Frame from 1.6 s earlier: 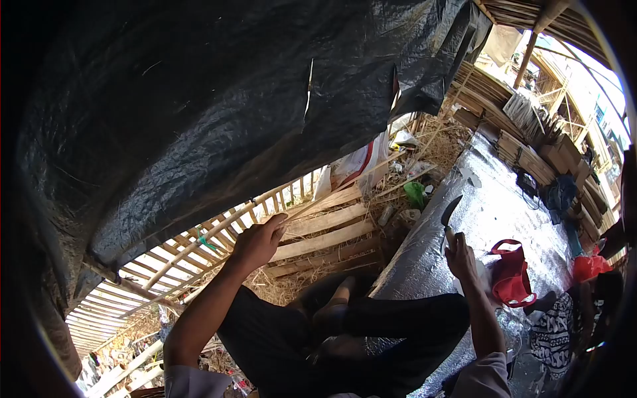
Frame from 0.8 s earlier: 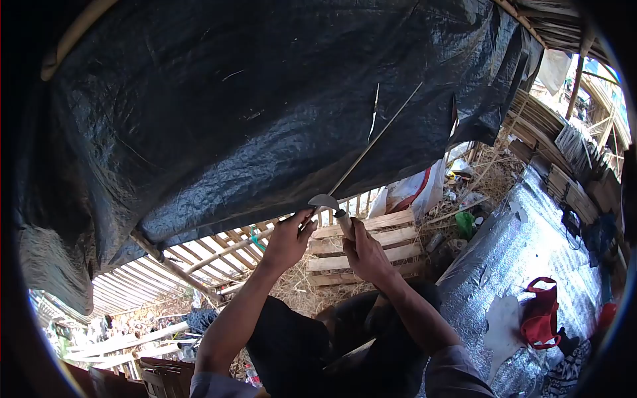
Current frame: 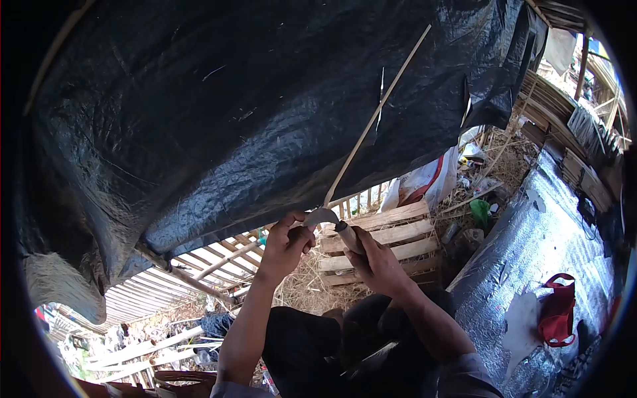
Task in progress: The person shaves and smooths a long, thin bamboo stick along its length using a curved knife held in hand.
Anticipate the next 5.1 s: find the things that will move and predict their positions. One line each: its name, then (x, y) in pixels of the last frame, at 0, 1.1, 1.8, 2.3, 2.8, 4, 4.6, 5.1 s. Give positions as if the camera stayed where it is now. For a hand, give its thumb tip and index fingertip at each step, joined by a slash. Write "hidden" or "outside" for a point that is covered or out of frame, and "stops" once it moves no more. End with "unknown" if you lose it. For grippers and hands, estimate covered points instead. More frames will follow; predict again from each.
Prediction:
long thin bamboo stick: (336, 182) (358, 175) (346, 176) (345, 183) (349, 180) (355, 179) (348, 190) (360, 188)
curved knife with wooden handle: (350, 239) (384, 221) (373, 221) (374, 222) (380, 222) (378, 217) (420, 209) (376, 226)
left hand: (311, 226)/(312, 223) (333, 218)/(335, 215) (323, 224)/(322, 214) (322, 223)/(321, 214) (324, 223)/(322, 213) (332, 216)/(332, 206) (318, 236)/(319, 223) (334, 227)/(333, 219)
right hand: (349, 255)/(355, 226) (380, 232)/(390, 209) (369, 231)/(377, 214) (370, 228)/(379, 223) (376, 230)/(385, 224) (372, 221)/(383, 219) (414, 211)/(421, 210) (371, 234)/(382, 231)

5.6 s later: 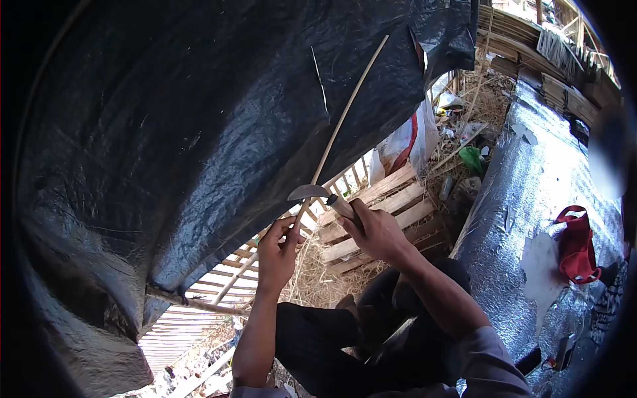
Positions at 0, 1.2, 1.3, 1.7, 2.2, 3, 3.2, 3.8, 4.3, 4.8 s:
long thin bamboo stick: (316, 178) (316, 177) (314, 178) (317, 180) (314, 178) (317, 173) (317, 173) (317, 171) (335, 167) (376, 203)
curved knife with wooden handle: (346, 211) (345, 207) (351, 201) (369, 189) (412, 170) (354, 196) (360, 189) (406, 168) (363, 197) (428, 181)
left hand: (295, 229)/(296, 220) (295, 228)/(295, 229) (293, 229)/(294, 233) (294, 233)/(293, 240) (291, 231)/(290, 236) (294, 232)/(294, 238) (294, 232)/(295, 242) (294, 225)/(297, 234) (304, 229)/(304, 237) (321, 258)/(317, 266)
right hand: (343, 221)/(356, 215) (343, 216)/(356, 212) (347, 209)/(360, 206) (364, 196)/(378, 190) (407, 169)/(414, 168) (350, 206)/(362, 201) (355, 198)/(367, 191) (401, 163)/(401, 174) (355, 205)/(366, 199) (438, 142)/(427, 153)

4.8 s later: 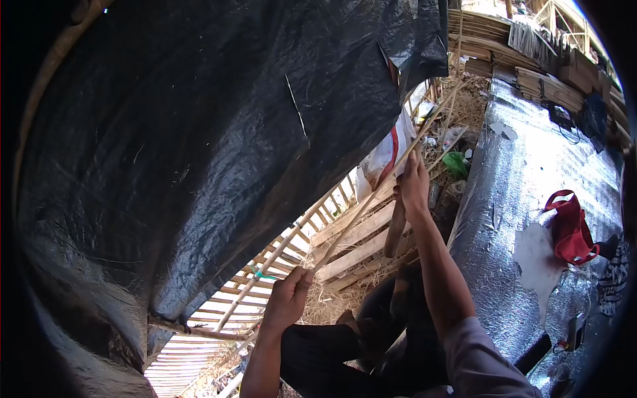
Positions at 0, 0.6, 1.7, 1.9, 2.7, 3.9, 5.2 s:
long thin bamboo stick: (356, 218) (322, 193) (282, 240) (269, 243) (263, 242) (272, 238) (280, 247)
curved knife with wooden handle: (406, 191) (359, 203) (343, 196) (331, 209) (294, 255) (320, 220) (333, 224)
left hand: (310, 274)/(307, 282) (297, 250)/(298, 257) (265, 284)/(266, 288) (256, 285)/(257, 288) (252, 279)/(255, 286) (262, 271)/(261, 267) (268, 274)/(270, 276)
right hand: (411, 153)/(402, 165) (351, 209)/(363, 207) (332, 202)/(342, 210) (323, 217)/(331, 211) (294, 266)/(295, 247) (314, 224)/(318, 228) (332, 236)/(333, 227)

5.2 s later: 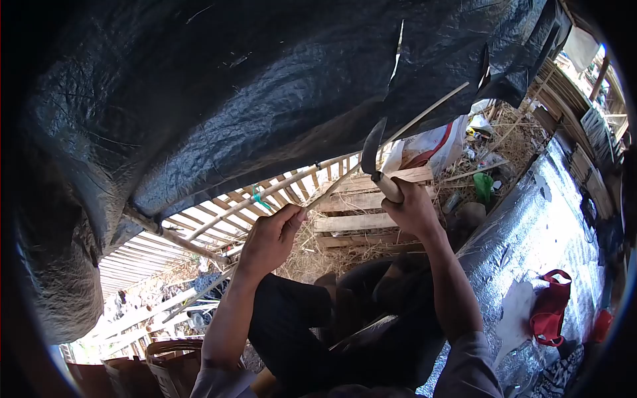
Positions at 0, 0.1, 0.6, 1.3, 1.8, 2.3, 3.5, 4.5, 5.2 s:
long thin bamboo stick: (329, 190) (327, 194) (335, 199) (321, 178) (337, 194) (328, 187) (315, 184) (312, 182) (319, 183)
curved knife with wooden handle: (391, 190) (371, 217) (417, 180) (463, 186) (438, 206) (435, 193) (378, 194) (373, 199) (395, 181)
left hand: (302, 216)/(301, 218) (304, 216)/(301, 216) (303, 224)/(303, 227) (287, 215)/(285, 215) (304, 220)/(296, 220) (299, 216)/(293, 217) (291, 216)/(297, 200) (293, 214)/(298, 198) (296, 218)/(301, 200)
right hand: (384, 202)/(388, 192) (374, 221)/(374, 211) (408, 187)/(412, 176) (453, 189)/(457, 185) (431, 211)/(437, 193) (426, 209)/(430, 189) (397, 225)/(406, 195) (392, 236)/(399, 203) (405, 214)/(415, 190)

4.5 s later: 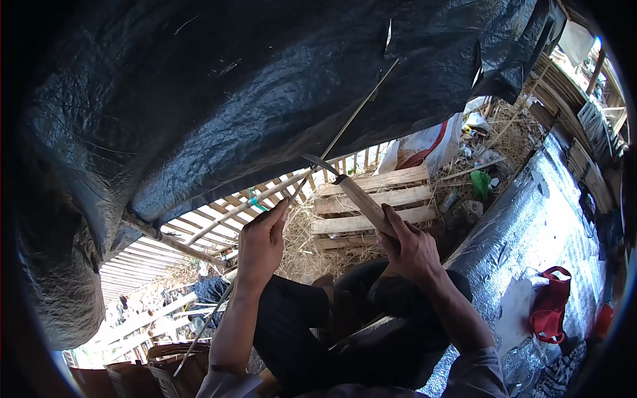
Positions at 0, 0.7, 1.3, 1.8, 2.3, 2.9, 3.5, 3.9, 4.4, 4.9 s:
long thin bamboo stick: (301, 185) (308, 186) (311, 188) (308, 187) (311, 185) (297, 172) (299, 183) (303, 196) stops
curved knife with wooden handle: (362, 201) (385, 182) (397, 168) (393, 172) (443, 163) (443, 166) (441, 177) (435, 187) (433, 187) (426, 192)
left hand: (282, 217)/(287, 201) (286, 221)/(290, 203) (290, 223)/(295, 208) (286, 220)/(289, 206) (277, 219)/(276, 205) (261, 218)/(264, 212) (262, 220)/(263, 211) (261, 225)/(259, 214) (261, 226)/(261, 215) (264, 223)/(265, 213)
right hand: (382, 237)/(388, 204) (396, 215)/(405, 190) (403, 197)/(412, 173) (407, 194)/(412, 174) (437, 203)/(443, 185) (439, 205)/(444, 187) (437, 207)/(444, 195) (440, 211)/(447, 199) (440, 212)/(446, 200) (438, 215)/(444, 207)

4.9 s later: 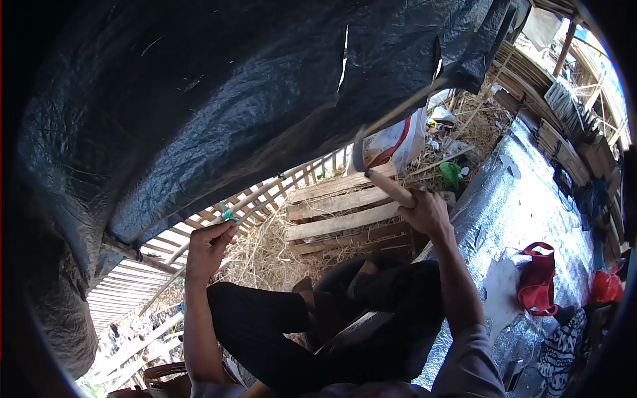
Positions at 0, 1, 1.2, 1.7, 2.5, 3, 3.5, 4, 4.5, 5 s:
long thin bamboo stick: (269, 201) (287, 223) (294, 224) (303, 236) (281, 225) (285, 229) (284, 223) (278, 215) (292, 223) (295, 221)
curved knife with wooden handle: (389, 186) (417, 191) (422, 193) (426, 195) (387, 203) (387, 220) (389, 220) (409, 210) (389, 219) (366, 232)
left hand: (235, 231)/(235, 222) (266, 235)/(264, 232) (273, 233)/(272, 229) (275, 250)/(271, 252) (257, 238)/(251, 246) (266, 239)/(258, 244) (265, 235)/(259, 239) (257, 229)/(255, 229) (275, 234)/(265, 237) (281, 231)/(273, 237)
right hand: (403, 207)/(408, 199) (409, 196)/(417, 194) (407, 193)/(413, 189) (421, 171)/(419, 174) (369, 198)/(380, 197) (364, 215)/(378, 214) (369, 214)/(381, 212) (392, 202)/(406, 207) (366, 214)/(380, 212) (346, 232)/(358, 225)

